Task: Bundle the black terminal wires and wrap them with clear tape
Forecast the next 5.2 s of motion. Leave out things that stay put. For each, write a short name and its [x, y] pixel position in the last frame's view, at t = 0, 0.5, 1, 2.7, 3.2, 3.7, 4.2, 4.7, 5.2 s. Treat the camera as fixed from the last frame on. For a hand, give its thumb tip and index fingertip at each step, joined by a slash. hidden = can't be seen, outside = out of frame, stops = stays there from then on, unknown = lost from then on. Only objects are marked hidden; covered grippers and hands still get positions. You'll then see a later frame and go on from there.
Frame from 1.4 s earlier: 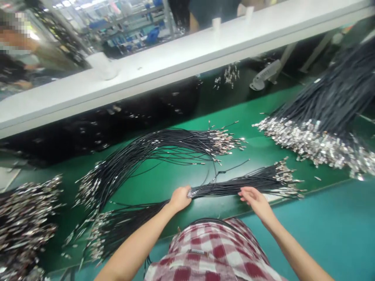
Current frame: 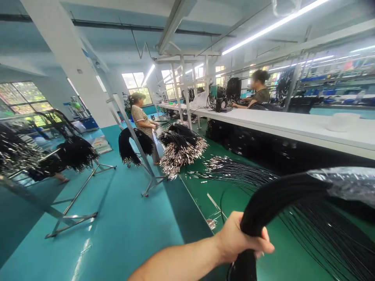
tape-wrapped bundle of black wires: [343, 181] [218, 159] [166, 99] hidden hidden hidden hidden hidden hidden
small bunch of black terminal wires: hidden hidden hidden hidden hidden hidden [287, 203] [274, 229] [280, 223]
left hand: [285, 254]/[267, 246] [179, 175]/[177, 174] [157, 108]/[150, 103] unknown

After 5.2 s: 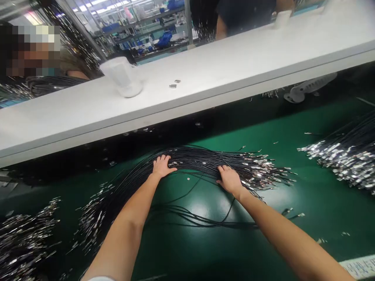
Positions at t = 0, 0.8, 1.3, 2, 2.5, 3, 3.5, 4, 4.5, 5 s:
small bunch of black terminal wires: [196, 219] [187, 226] [200, 234] [228, 253] [229, 255] [228, 249] [223, 242] [223, 246] [220, 243] [237, 257]
loose bunch of black terminal wires: [185, 162] [181, 187] stops
left hand: [175, 169]/[170, 159] [227, 243]/[227, 239] [249, 250]/[249, 246] [285, 277]/[280, 278] outside [305, 253]/[303, 256] [311, 245]/[315, 248] [310, 265]/[311, 271] [288, 237]/[290, 241] [334, 277]/outside
right hand: [219, 179]/[218, 171] [281, 275]/[276, 265] [288, 265]/[284, 258] [319, 270]/[297, 257] [343, 275]/[315, 271] [338, 275]/[316, 267] [330, 269]/[315, 264] outside [343, 279]/[321, 272] outside/[326, 278]

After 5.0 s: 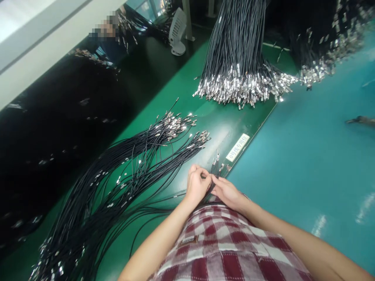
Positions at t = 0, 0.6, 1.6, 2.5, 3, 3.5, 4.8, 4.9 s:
small bunch of black terminal wires: [154, 211] [145, 214] [149, 212] [149, 211] [153, 211] [155, 212] [154, 209] [154, 208]
left hand: [209, 174]/[210, 177] [178, 173]/[179, 173] [188, 213]/[184, 219] [197, 193]/[195, 196] [205, 186]/[199, 188] [209, 178]/[204, 182] [207, 185]/[206, 184] [208, 186]/[207, 184]
right hand: [211, 175]/[206, 179] [209, 176]/[209, 184] [209, 174]/[208, 180] [206, 175]/[206, 175] [206, 176]/[207, 174] [201, 187]/[206, 185] [207, 175]/[201, 175] [206, 176]/[201, 177]

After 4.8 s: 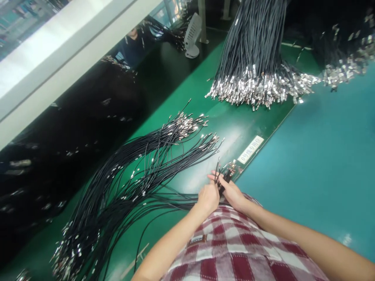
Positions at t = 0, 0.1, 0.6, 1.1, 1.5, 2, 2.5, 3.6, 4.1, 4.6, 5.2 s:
small bunch of black terminal wires: [164, 203] [164, 202] [165, 198] [169, 196] [169, 197] [166, 200] [170, 196] [173, 198] stops
left hand: [216, 184]/[215, 183] [217, 185]/[216, 183] [200, 161]/[201, 162] [220, 186]/[215, 187] [213, 180]/[213, 188] [204, 194]/[202, 201] [225, 191]/[219, 190] [221, 184]/[218, 187] [222, 186]/[216, 188] stops
right hand: [217, 174]/[211, 174] [217, 175]/[211, 175] [217, 171]/[217, 174] [220, 170]/[217, 174] [220, 171]/[216, 172] [218, 171]/[215, 175] [220, 168]/[214, 171] [224, 173]/[226, 177] [220, 173]/[222, 178] [227, 173]/[225, 177] [219, 177]/[222, 176]

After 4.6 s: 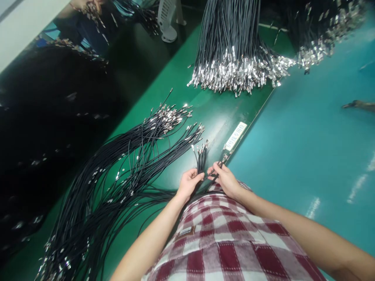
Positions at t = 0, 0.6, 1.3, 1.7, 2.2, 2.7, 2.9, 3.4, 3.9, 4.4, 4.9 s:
left hand: [207, 174]/[202, 179] [208, 176]/[203, 180] [204, 171]/[205, 173] [206, 174]/[202, 181] [207, 175]/[203, 179] [208, 177]/[202, 177] [207, 176]/[202, 177] [209, 175]/[205, 174] [199, 167]/[196, 170] [210, 173]/[206, 177] [202, 168]/[202, 171]
right hand: [213, 163]/[212, 167] [206, 168]/[209, 167] [211, 163]/[210, 168] [204, 170]/[205, 171] [203, 169]/[205, 170] [202, 169]/[205, 170] [204, 168]/[205, 170] [204, 168]/[208, 169] [209, 163]/[210, 169] [203, 168]/[206, 170] [208, 164]/[209, 168]

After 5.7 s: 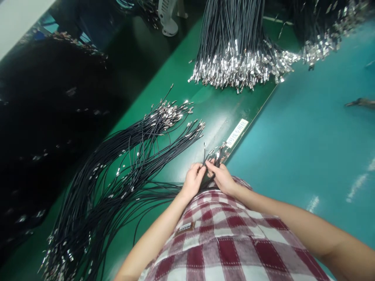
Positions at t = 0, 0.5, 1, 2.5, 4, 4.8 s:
small bunch of black terminal wires: [162, 191] [152, 196] [151, 193] stops
left hand: [208, 169]/[205, 173] [198, 168]/[197, 170] [178, 163]/[180, 163] [182, 156]/[186, 149] [178, 165]/[179, 164] [183, 158]/[183, 157]
right hand: [206, 161]/[209, 168] [208, 158]/[210, 165] [205, 157]/[205, 159] [204, 159]/[204, 165] stops

